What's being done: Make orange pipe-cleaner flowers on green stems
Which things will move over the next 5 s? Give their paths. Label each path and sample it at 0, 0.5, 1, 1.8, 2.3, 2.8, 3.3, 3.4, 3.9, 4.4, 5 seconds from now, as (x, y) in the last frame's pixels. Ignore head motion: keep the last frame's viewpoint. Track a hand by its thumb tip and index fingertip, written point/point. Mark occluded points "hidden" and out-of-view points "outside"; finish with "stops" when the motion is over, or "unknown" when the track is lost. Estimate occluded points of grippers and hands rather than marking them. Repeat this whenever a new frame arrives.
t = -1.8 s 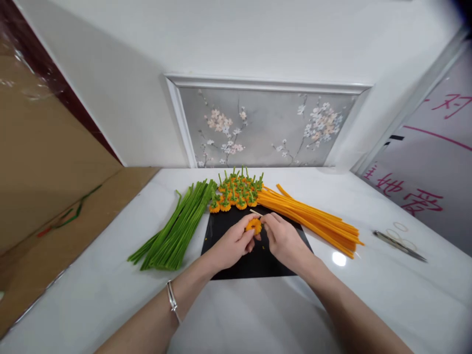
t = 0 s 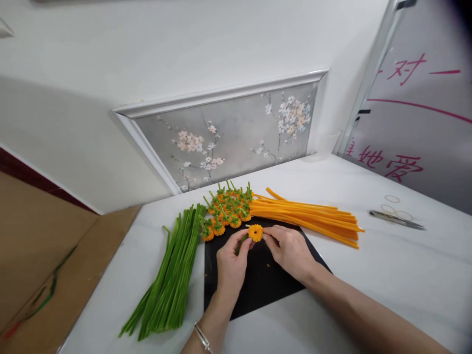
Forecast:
orange pipe-cleaner flower with green stem: (255, 233) (254, 233) (254, 235) (254, 238) (252, 250) (252, 250) (251, 251) (251, 247) (254, 249) (254, 245) (255, 244)
left hand: (250, 239)/(250, 231) (248, 240)/(249, 235) (251, 239)/(248, 236) (259, 252)/(249, 222) (259, 253)/(261, 244) (261, 253)/(259, 243) (261, 253)/(261, 244) (260, 250)/(258, 239) (264, 251)/(259, 248) (257, 242)/(261, 244) (257, 246)/(258, 241)
right hand: (267, 234)/(259, 234) (265, 237)/(258, 237) (264, 238)/(257, 237) (265, 241)/(257, 238) (269, 242)/(265, 247) (273, 243)/(267, 246) (270, 245)/(267, 251) (269, 246)/(266, 253) (262, 245)/(260, 248) (265, 242)/(258, 240) (262, 244)/(259, 253)

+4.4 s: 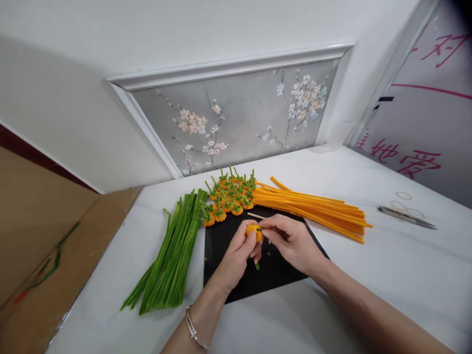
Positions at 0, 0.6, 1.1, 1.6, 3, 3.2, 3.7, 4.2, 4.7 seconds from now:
orange pipe-cleaner flower with green stem: (254, 233) (255, 232) (255, 233) (256, 231) (254, 235) (253, 235) (260, 236) (262, 239) (260, 236)
left hand: (258, 230)/(262, 232) (258, 234)/(258, 228) (257, 237)/(256, 231) (259, 234)/(256, 227) (257, 224)/(257, 229) (252, 223)/(256, 226) (268, 247)/(264, 226) (273, 252)/(269, 228) (269, 248)/(263, 227)
right hand: (267, 230)/(259, 228) (264, 232)/(259, 241) (264, 232)/(257, 231) (266, 229)/(258, 224) (273, 225)/(267, 231) (275, 223)/(269, 228) (273, 225)/(268, 228) (276, 232)/(270, 241) (273, 233)/(275, 244)

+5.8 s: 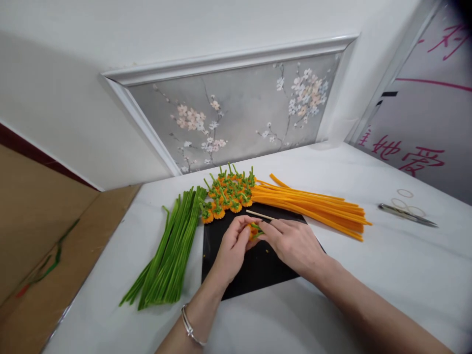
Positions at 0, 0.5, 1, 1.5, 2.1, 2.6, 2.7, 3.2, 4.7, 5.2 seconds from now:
orange pipe-cleaner flower with green stem: (253, 231) (244, 227) (244, 228) (253, 231) (256, 240) (257, 235) (257, 235) (263, 233) (262, 230) (257, 232)
left hand: (252, 227)/(257, 223) (239, 219)/(246, 219) (240, 219)/(241, 214) (252, 225)/(259, 220) (271, 244)/(275, 240) (257, 228)/(261, 225) (256, 226)/(260, 224) (264, 237)/(272, 234) (267, 240)/(267, 236) (265, 234)/(266, 221)
right hand: (263, 232)/(261, 228) (257, 243)/(247, 234) (259, 242)/(248, 233) (266, 229)/(259, 226) (265, 232)/(261, 228) (268, 233)/(262, 232) (268, 234)/(264, 236) (266, 232)/(258, 228) (274, 221)/(274, 227) (266, 234)/(261, 231)

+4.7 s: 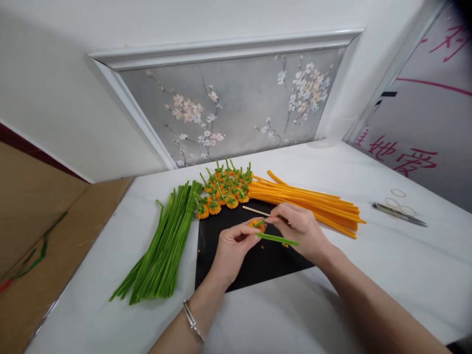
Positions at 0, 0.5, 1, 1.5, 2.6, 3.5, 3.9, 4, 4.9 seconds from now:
orange pipe-cleaner flower with green stem: (258, 226) (253, 229) (250, 226) (251, 227) (251, 229) (253, 226) (252, 234) (252, 232) (251, 225)
left hand: (263, 237)/(263, 233) (261, 231)/(262, 218) (260, 230)/(258, 214) (261, 231)/(258, 214) (262, 232)/(263, 218) (257, 233)/(256, 216) (251, 226)/(256, 224) (256, 232)/(254, 228) (257, 231)/(255, 216)
right hand: (270, 217)/(270, 224) (262, 230)/(257, 227) (261, 225)/(252, 230) (265, 229)/(252, 231) (259, 237)/(253, 235) (261, 220)/(259, 228) (261, 226)/(255, 234) (261, 225)/(256, 232) (259, 224)/(258, 229)

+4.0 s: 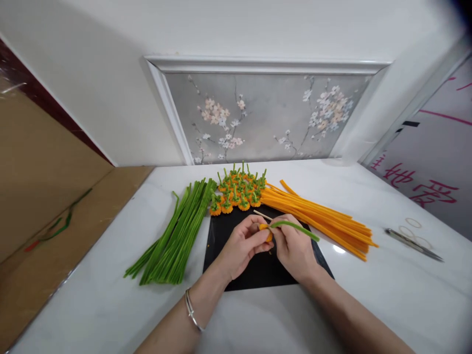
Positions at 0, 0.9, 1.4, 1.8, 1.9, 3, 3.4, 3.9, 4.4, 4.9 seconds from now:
orange pipe-cleaner flower with green stem: (266, 232) (265, 226) (265, 223) (268, 225) (268, 225) (266, 220) (270, 224) (270, 226) (272, 228) (274, 227)
left hand: (271, 232)/(268, 228) (271, 232)/(270, 217) (270, 230)/(267, 216) (270, 232)/(275, 219) (269, 233)/(272, 216) (259, 229)/(273, 227) (262, 232)/(265, 217) (264, 231)/(271, 223) (266, 230)/(272, 228) (269, 230)/(272, 228)
right hand: (276, 227)/(270, 233) (273, 226)/(271, 231) (272, 227)/(270, 226) (275, 227)/(272, 225) (276, 230)/(270, 223) (280, 219)/(279, 224) (275, 226)/(273, 225) stops

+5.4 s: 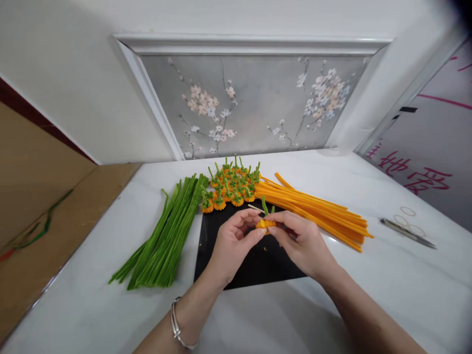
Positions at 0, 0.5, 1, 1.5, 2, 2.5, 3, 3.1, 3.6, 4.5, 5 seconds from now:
orange pipe-cleaner flower with green stem: (265, 225) (264, 232) (266, 231) (266, 232) (267, 235) (261, 229) (262, 227) (261, 227) (265, 229) (263, 222) (265, 224)
left hand: (266, 231)/(261, 216) (265, 226)/(263, 230) (265, 228)/(267, 225) (266, 232)/(268, 225) (266, 226)/(270, 222) (262, 224)/(261, 223) (261, 227)/(266, 218) (261, 226)/(265, 220) (263, 227)/(267, 223) (266, 230)/(265, 210) (265, 228)/(265, 211)

